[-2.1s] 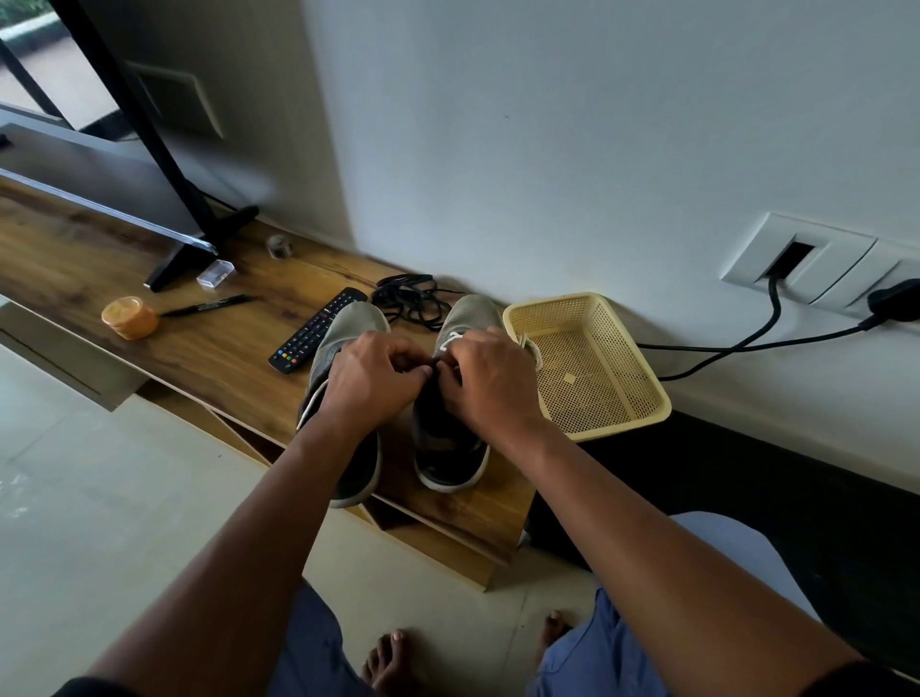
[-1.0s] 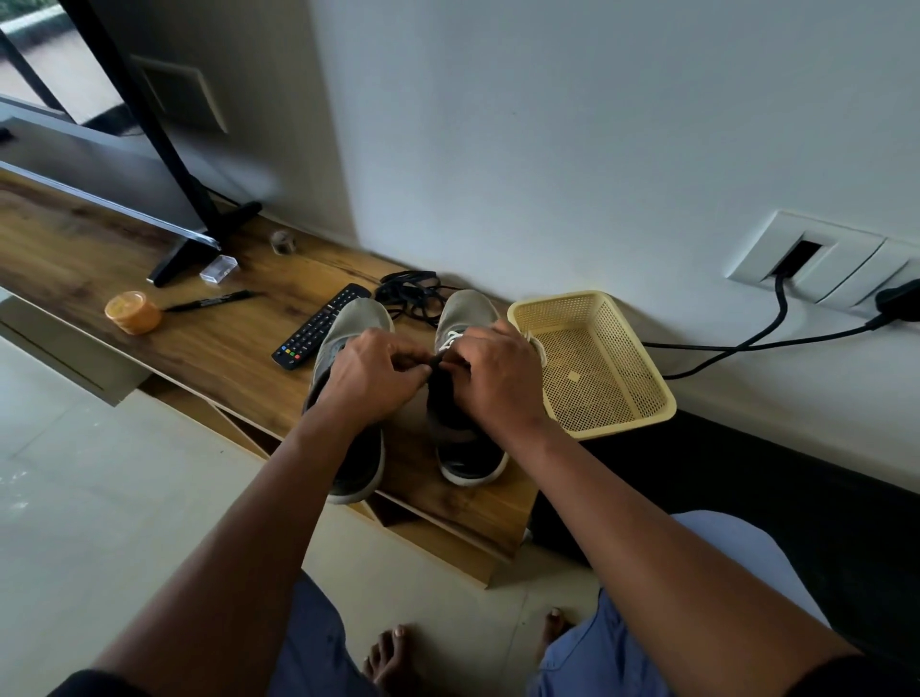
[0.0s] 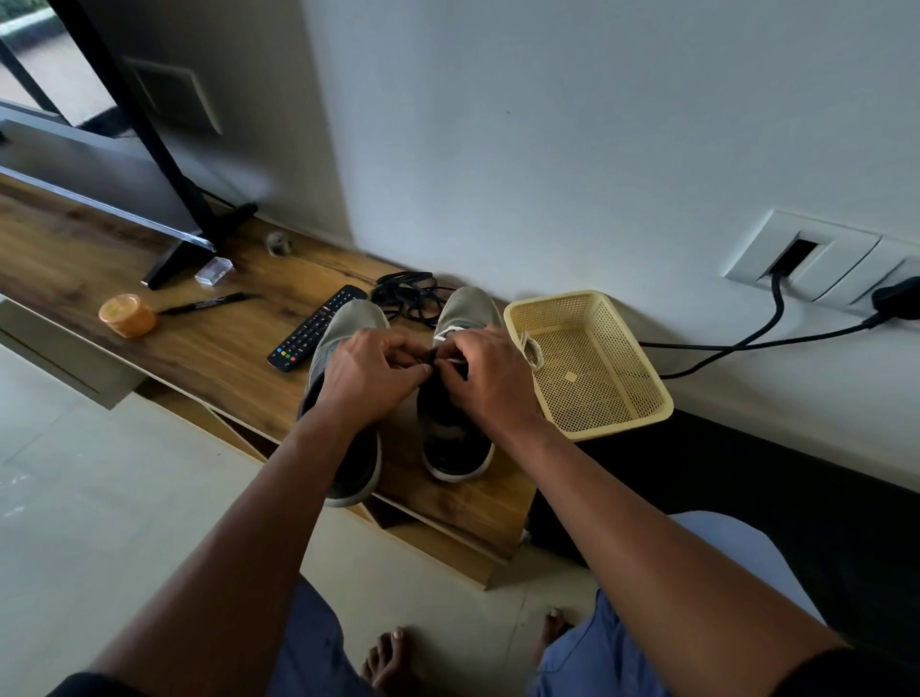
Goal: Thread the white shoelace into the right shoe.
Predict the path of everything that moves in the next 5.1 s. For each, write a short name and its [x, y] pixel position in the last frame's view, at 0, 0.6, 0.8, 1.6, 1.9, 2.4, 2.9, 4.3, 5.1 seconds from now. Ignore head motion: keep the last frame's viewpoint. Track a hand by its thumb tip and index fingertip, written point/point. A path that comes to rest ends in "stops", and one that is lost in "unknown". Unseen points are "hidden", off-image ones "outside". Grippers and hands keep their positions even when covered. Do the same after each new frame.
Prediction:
white shoelace: [443, 339] [444, 338] [432, 338] [412, 346] [391, 346] [414, 350] [429, 348] [419, 350] [441, 341]
left hand: [426, 365]/[429, 350] [412, 355]/[430, 343] [417, 360]/[425, 353] [345, 321]/[357, 315] [224, 319]/[223, 300] [353, 340]/[345, 349] [371, 312]/[364, 337] [322, 319]/[321, 311] [416, 273]/[434, 267]
right hand: [441, 361]/[447, 355] [440, 361]/[445, 330] [435, 363]/[435, 341] [420, 370]/[443, 350] [423, 373]/[444, 351] [447, 373]/[452, 328] [460, 381]/[468, 332] [455, 377]/[474, 362] [458, 373]/[474, 359]

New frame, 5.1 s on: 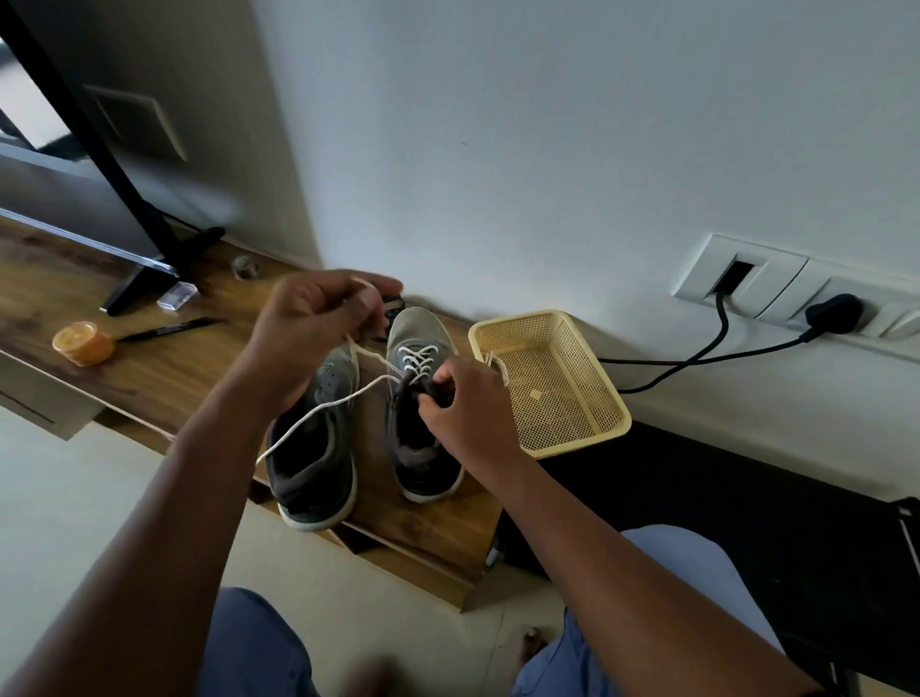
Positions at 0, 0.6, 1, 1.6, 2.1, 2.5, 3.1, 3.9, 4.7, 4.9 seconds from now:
white shoelace: [400, 365] [417, 362] [419, 358] stops
left hand: [373, 300]/[391, 293] [424, 388]/[425, 379] [422, 388]/[423, 383] [414, 380]/[415, 376] [429, 380]/[437, 366] [433, 379]/[432, 374] [429, 376]/[428, 379] [424, 383]/[431, 376] [425, 373]/[430, 371] [424, 370]/[431, 367]
right hand: [422, 395]/[437, 380] [440, 391]/[439, 387] [444, 392]/[445, 384] [448, 391]/[438, 385] [445, 391]/[437, 383] [444, 391]/[440, 381] [441, 394]/[437, 381] [435, 393]/[434, 379] [442, 394]/[435, 381] [444, 392]/[438, 381]

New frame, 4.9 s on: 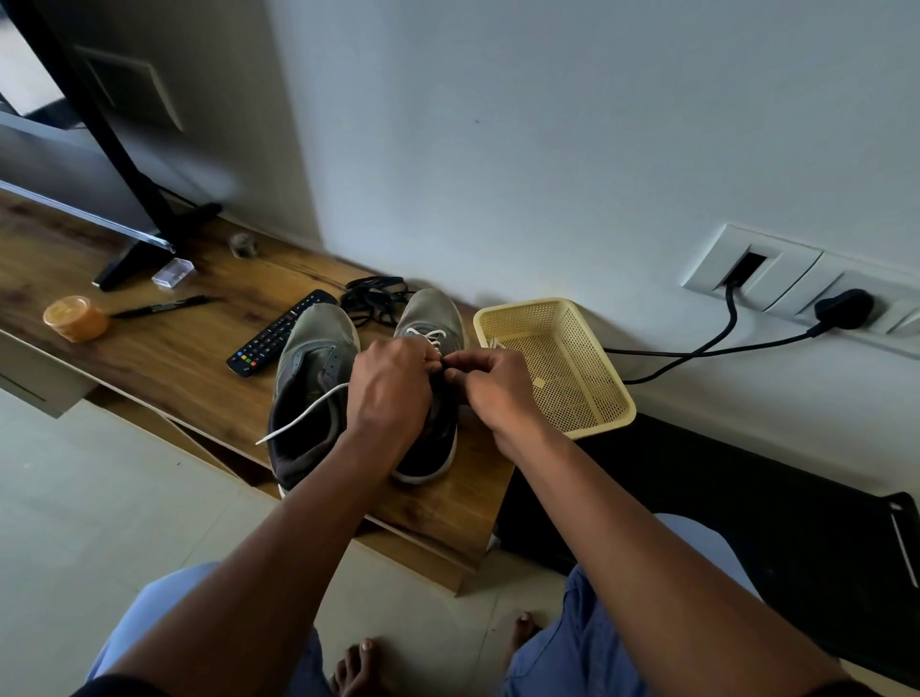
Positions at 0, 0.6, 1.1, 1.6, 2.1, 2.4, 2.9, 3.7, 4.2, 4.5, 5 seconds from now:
left hand: [429, 354]/[436, 352] [431, 361]/[436, 362] [432, 365]/[432, 361] [440, 368]/[434, 371] [431, 366]/[432, 371] [434, 368]/[435, 371] [439, 364]/[434, 368] stops

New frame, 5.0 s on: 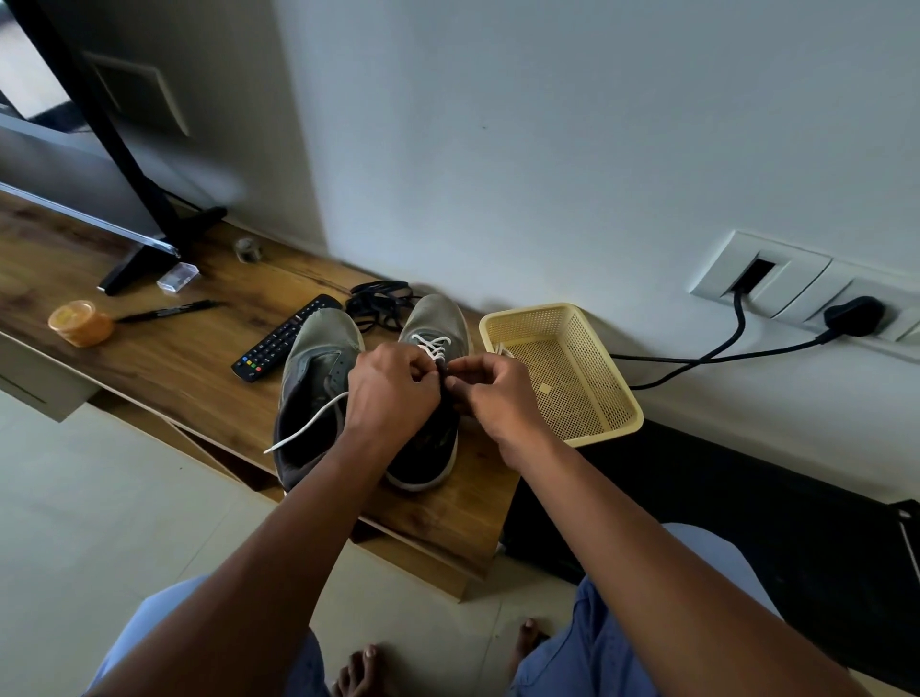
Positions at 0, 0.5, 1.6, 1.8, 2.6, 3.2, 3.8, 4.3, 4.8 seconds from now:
white shoelace: [431, 346] [431, 349] [448, 343] [441, 349] [458, 352] [440, 344] [431, 352] stops
left hand: [431, 371]/[436, 373] [433, 366]/[430, 368] [453, 380]/[443, 348] [452, 379]/[442, 348] [456, 379]/[442, 348] [409, 375]/[414, 374] [426, 369]/[409, 363] [420, 359]/[410, 358] [436, 373]/[403, 370]
right hand: [447, 384]/[449, 372] [443, 384]/[442, 371] [495, 334]/[491, 333] [454, 362]/[452, 352] [536, 308]/[525, 309] [419, 372]/[450, 365] [449, 368]/[457, 367] [464, 349]/[464, 359] [437, 371]/[467, 359]

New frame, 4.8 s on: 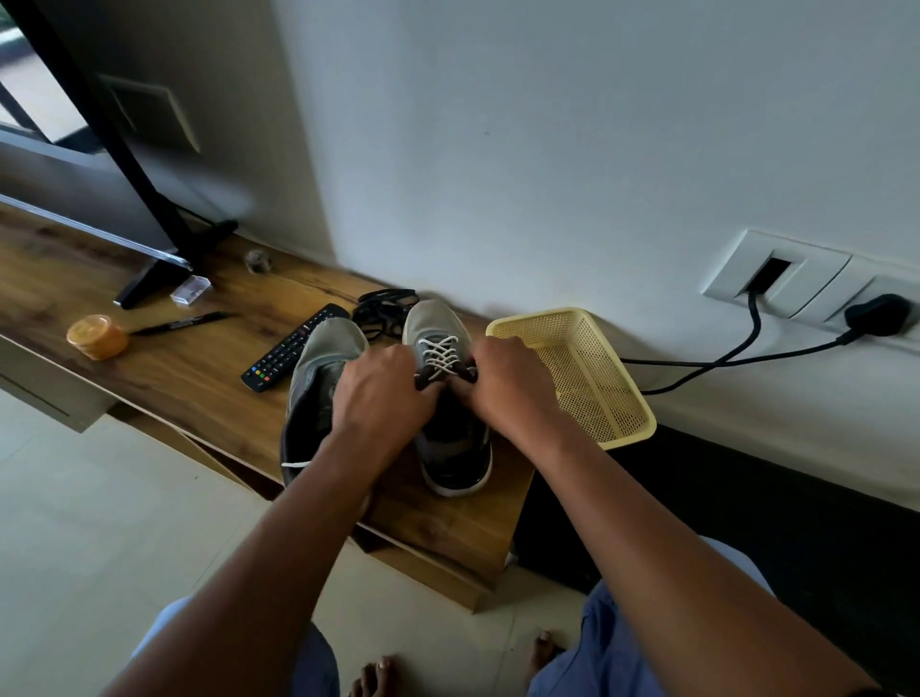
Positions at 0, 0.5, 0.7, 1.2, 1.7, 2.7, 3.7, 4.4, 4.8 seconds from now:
white shoelace: [440, 356] [439, 357] [440, 360] [442, 354] [447, 351] [455, 326] [440, 350] stops
left hand: [441, 380]/[408, 378] [406, 330]/[387, 370] [429, 319]/[401, 343] [459, 262]/[449, 280] [456, 266]/[454, 265] [476, 333]/[463, 311] [442, 338]/[445, 320] [385, 302]/[392, 332] [392, 304]/[401, 307]
right hand: [443, 379]/[473, 366] [452, 348]/[484, 372] [451, 334]/[468, 345] [467, 303]/[461, 310] [475, 282]/[469, 276] [462, 274]/[457, 272] [444, 341]/[446, 330] [432, 342]/[428, 336] [437, 312]/[428, 303]

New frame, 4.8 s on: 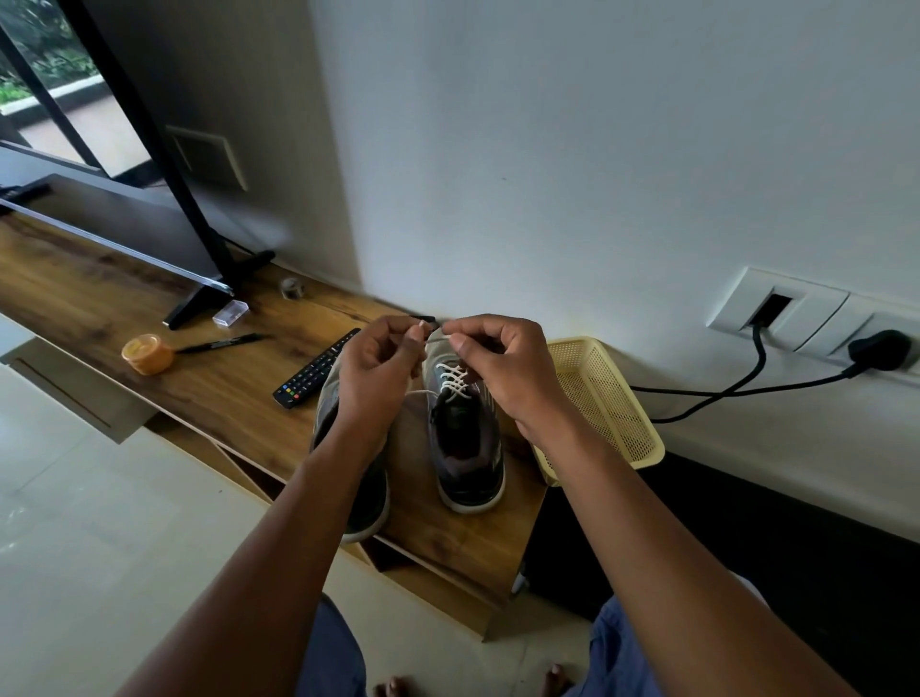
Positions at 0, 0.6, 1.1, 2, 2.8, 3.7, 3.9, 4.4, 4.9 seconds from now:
left hand: [415, 330]/[423, 333] [429, 342]/[436, 333] [441, 346]/[441, 336] [494, 407]/[475, 381] [487, 414]/[473, 378] [444, 411]/[442, 398] [436, 411]/[441, 396] [452, 420]/[458, 415] [439, 438]/[459, 423]
right hand: [456, 338]/[447, 329] [444, 341]/[447, 337] [452, 335]/[451, 332] [465, 305]/[461, 310] [471, 270]/[462, 268] [442, 426]/[460, 428] [441, 418]/[453, 421] [478, 401]/[473, 385] [466, 402]/[459, 393]

